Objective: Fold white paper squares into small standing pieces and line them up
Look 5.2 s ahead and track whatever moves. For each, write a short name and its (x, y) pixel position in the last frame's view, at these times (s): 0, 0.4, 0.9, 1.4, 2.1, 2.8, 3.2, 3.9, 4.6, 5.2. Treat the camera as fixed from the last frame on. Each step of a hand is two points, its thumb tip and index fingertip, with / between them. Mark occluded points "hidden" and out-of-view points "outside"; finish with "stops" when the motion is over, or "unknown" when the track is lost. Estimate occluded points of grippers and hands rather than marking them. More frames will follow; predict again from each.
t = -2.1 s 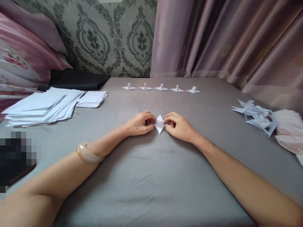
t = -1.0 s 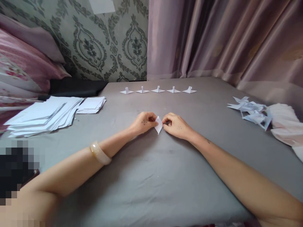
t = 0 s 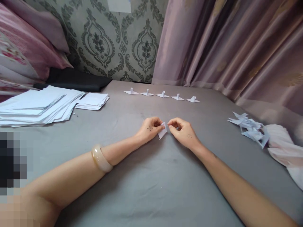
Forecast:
folded white paper piece: (163, 131) (162, 131) (162, 132) (161, 132) (162, 132) (162, 132) (163, 131) (163, 129) (163, 129) (159, 124)
left hand: (166, 127)/(163, 128) (164, 127)/(163, 128) (163, 128)/(163, 128) (162, 128)/(164, 128) (163, 127)/(165, 128) (166, 127)/(167, 129) (167, 127)/(167, 129) (166, 125)/(165, 127) (166, 124)/(165, 126) (148, 122)/(156, 118)
right hand: (171, 128)/(168, 126) (168, 128)/(166, 127) (167, 129)/(165, 129) (166, 129)/(165, 130) (164, 126)/(167, 128) (166, 127)/(171, 128) (167, 128)/(170, 129) (167, 126)/(166, 127) (169, 124)/(167, 126) (167, 127)/(166, 127)

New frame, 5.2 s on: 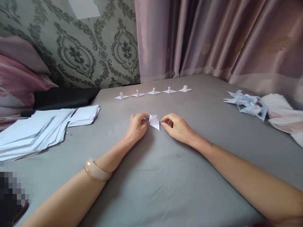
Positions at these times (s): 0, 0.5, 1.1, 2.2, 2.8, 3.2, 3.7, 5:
folded white paper piece: (155, 122) (155, 121) (160, 122) (157, 131) (157, 131) (159, 130) (151, 123) (153, 122)
left hand: (143, 124)/(150, 117) (145, 121)/(151, 119) (154, 127)/(155, 125) (157, 127)/(158, 130) (159, 126)/(161, 128) (159, 125)/(161, 128) (151, 121)/(149, 118) (144, 124)/(152, 123)
right hand: (163, 124)/(162, 124) (164, 126)/(163, 126) (164, 123)/(164, 124) (158, 122)/(161, 129) (159, 124)/(163, 130) (160, 124)/(165, 128) (164, 121)/(165, 124) (153, 125)/(157, 125)

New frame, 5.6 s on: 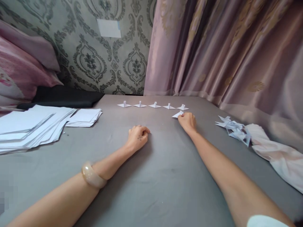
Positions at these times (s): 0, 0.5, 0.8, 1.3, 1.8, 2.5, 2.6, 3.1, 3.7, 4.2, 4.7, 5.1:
left hand: (144, 133)/(150, 134) (145, 133)/(150, 135) (145, 133)/(150, 135) (146, 132)/(149, 134) (147, 132)/(149, 132) (122, 137)/(127, 136) (115, 136)/(120, 135) (118, 136)/(119, 134) (118, 136)/(119, 134) (116, 135)/(120, 134) (95, 114)/(88, 110) (97, 118)/(85, 114)
right hand: (180, 116)/(180, 118) (179, 112)/(180, 113) (180, 112)/(181, 113) (180, 114)/(179, 115) (178, 132)/(174, 130) (175, 130)/(172, 129) (178, 128)/(174, 128) (179, 113)/(181, 114) (181, 113)/(181, 114) (177, 121)/(179, 119) (167, 132)/(167, 129) (167, 133)/(166, 130)

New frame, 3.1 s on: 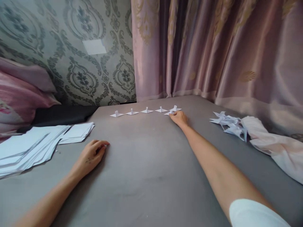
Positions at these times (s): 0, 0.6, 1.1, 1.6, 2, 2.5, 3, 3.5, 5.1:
white paper square: hidden hidden (74, 130) (74, 130) (77, 128) (81, 130) (134, 151) (133, 153) (142, 147)
left hand: (107, 147)/(109, 145) (106, 147)/(109, 145) (104, 147)/(110, 145) (86, 128)/(80, 125) (89, 131)/(78, 129) (80, 128)/(80, 125) (133, 138)/(135, 137) (129, 141)/(130, 141) (137, 151)/(133, 155)
right hand: (171, 115)/(173, 115) (173, 115)/(174, 115) (169, 123)/(170, 121) (158, 137)/(158, 133) (158, 137)/(157, 134) (159, 138)/(157, 137) (154, 136)/(152, 135) (150, 147)/(146, 145) (157, 147)/(163, 152)

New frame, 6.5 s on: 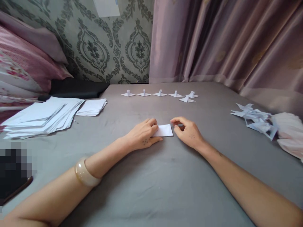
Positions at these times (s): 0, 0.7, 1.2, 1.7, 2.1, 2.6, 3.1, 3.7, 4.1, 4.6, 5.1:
white paper square: (163, 131) (158, 124) (159, 129) (158, 128) stops
left hand: (162, 139)/(157, 133) (155, 123)/(155, 126) (152, 137)/(155, 134) (154, 131)/(152, 136) (154, 132)/(151, 135) (157, 136)/(156, 137) (155, 135)/(152, 138) (152, 134)/(151, 136) (151, 130)/(151, 134) (151, 131)/(149, 133) (150, 131)/(148, 128)
right hand: (177, 127)/(171, 123) (169, 131)/(166, 123) (164, 134)/(164, 136) (162, 130)/(168, 135) (162, 130)/(167, 135) (162, 130)/(161, 127) (163, 135)/(160, 128) (163, 135)/(160, 136) (163, 130)/(164, 135) stops

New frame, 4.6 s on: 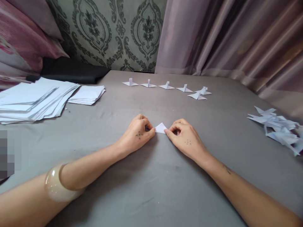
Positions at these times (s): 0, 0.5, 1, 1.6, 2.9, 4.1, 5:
white paper square: (161, 129) (160, 129) (159, 129) (159, 128) (166, 124) (166, 131) (166, 129)
left hand: (154, 130)/(152, 132) (152, 129)/(150, 125) (148, 130)/(154, 132) (151, 141)/(154, 139) (155, 130)/(157, 130) (162, 130)/(162, 124) (162, 128)/(161, 117)
right hand: (167, 130)/(170, 135) (167, 130)/(170, 134) (169, 133)/(162, 134) (170, 139)/(158, 132) (178, 125)/(176, 123) (173, 131)/(167, 133) (175, 128)/(176, 139)

